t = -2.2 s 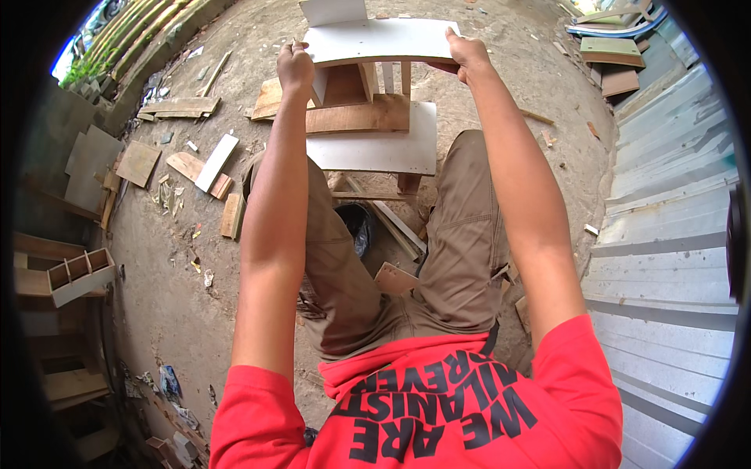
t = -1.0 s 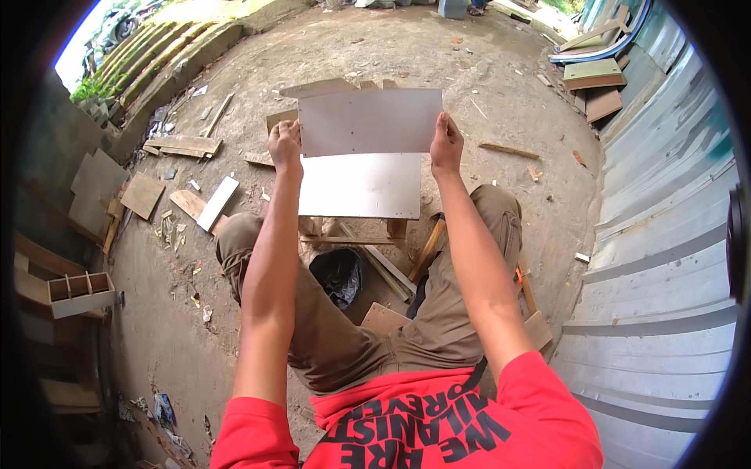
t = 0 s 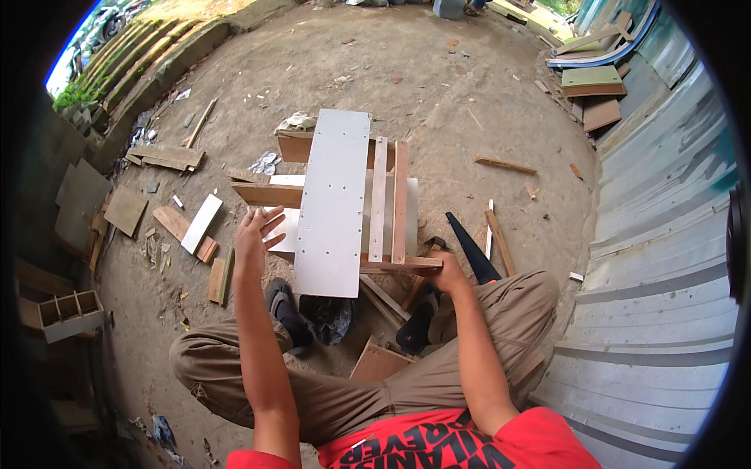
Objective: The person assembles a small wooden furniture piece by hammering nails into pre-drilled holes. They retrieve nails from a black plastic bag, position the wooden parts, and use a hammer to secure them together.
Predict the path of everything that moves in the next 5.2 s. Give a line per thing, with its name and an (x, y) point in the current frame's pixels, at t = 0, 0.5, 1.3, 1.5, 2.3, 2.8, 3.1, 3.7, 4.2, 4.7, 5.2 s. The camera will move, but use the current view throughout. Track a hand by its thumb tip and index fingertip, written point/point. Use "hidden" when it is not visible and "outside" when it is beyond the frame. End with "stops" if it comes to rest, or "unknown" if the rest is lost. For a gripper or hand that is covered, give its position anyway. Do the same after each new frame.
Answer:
wooden furniture piece with white panels and slats: (350, 205) (332, 206) stops
small metal nail: hidden hidden hidden hidden (392, 203) (385, 246) (377, 247) (378, 251) stops
left hand: (261, 209)/(272, 213) (280, 212)/(287, 216) (334, 220)/(333, 217) (335, 225)/(332, 219) (355, 239)/(354, 232) (372, 267)/(373, 242) (370, 264)/(372, 243) (375, 254)/(370, 248) (383, 263)/(376, 236) (378, 261)/(377, 244) (381, 263)/(379, 244)
right hand: (415, 271)/(419, 261) (410, 271)/(408, 256) (424, 266)/(416, 242) (411, 241)/(412, 220) (397, 196)/(396, 199) (392, 242)/(392, 238) (386, 249)/(386, 242) (388, 253)/(384, 244) (397, 235)/(400, 232) (394, 251)/(397, 245) (391, 252)/(392, 244)

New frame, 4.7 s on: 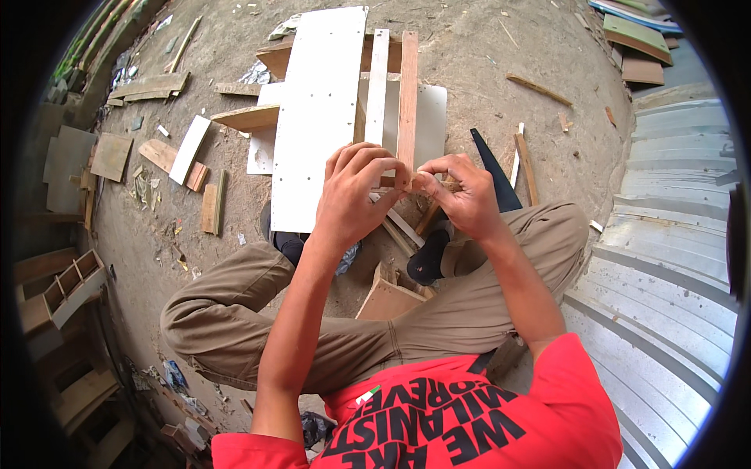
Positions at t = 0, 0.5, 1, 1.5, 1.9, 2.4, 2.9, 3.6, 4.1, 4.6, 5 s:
small metal nail: (412, 178) (406, 178) (407, 168) (340, 157) (336, 151) (365, 133) (369, 166) (373, 171) (386, 25) (382, 33) (387, 34)
left hand: (399, 191)/(398, 169) (402, 194)/(402, 170) (359, 156)/(353, 140) (304, 164)/(298, 150) (286, 169)/(283, 165) (304, 156)/(295, 137) (362, 174)/(363, 162) (377, 186)/(366, 166) (370, 156)/(361, 158) (376, 40)/(376, 30) (384, 43)/(381, 37)
right hand: (421, 182)/(424, 173) (417, 183)/(420, 173) (419, 168)/(418, 158) (347, 157)/(346, 152) (340, 136)/(341, 133) (380, 125)/(379, 124) (385, 168)/(380, 162) (386, 168)/(381, 161) (392, 19)/(396, 24) (394, 24)/(396, 28) (393, 28)/(397, 30)

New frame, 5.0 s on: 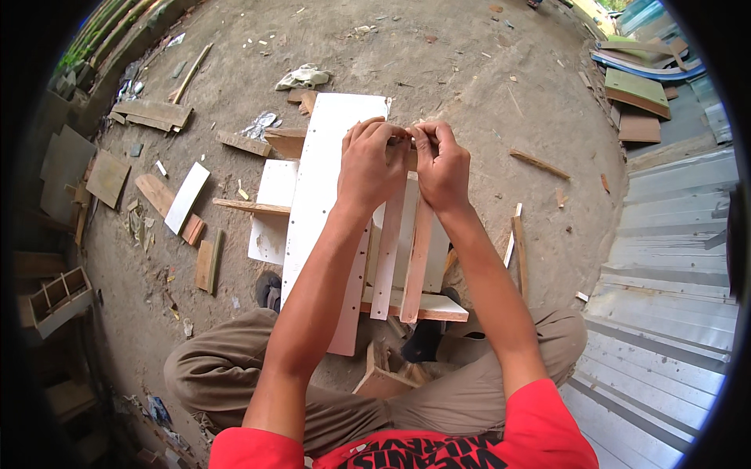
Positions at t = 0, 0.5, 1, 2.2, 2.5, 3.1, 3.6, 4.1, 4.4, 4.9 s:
claw hammer with wooden handle: (448, 264) (448, 264) (448, 264) (487, 196) (501, 119) (472, 146) (474, 135) (465, 141) (466, 139) (469, 133)
right hand: (415, 130)/(418, 129) (405, 129)/(408, 123) (482, 223)/(480, 229) (476, 193)/(479, 200) (500, 139)/(504, 144) (480, 166)/(486, 162) (484, 164)/(488, 154) (477, 169)/(482, 158) (479, 165)/(484, 157) (482, 165)/(486, 158)

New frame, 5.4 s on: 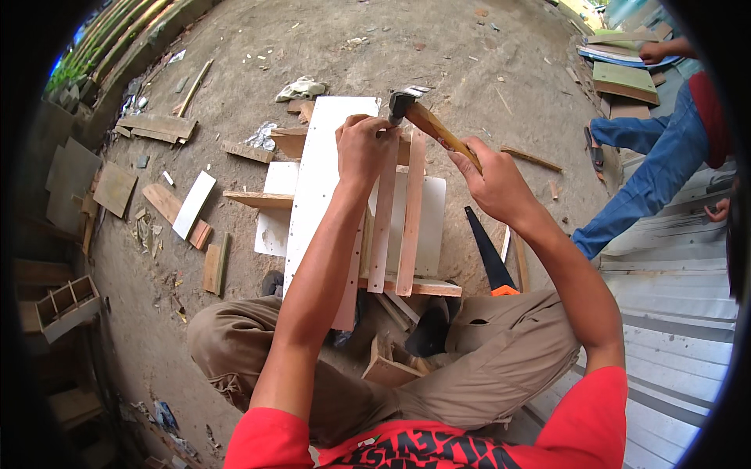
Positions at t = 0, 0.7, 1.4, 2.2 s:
claw hammer with wooden handle: (434, 127) (437, 119) (441, 114) (435, 112)

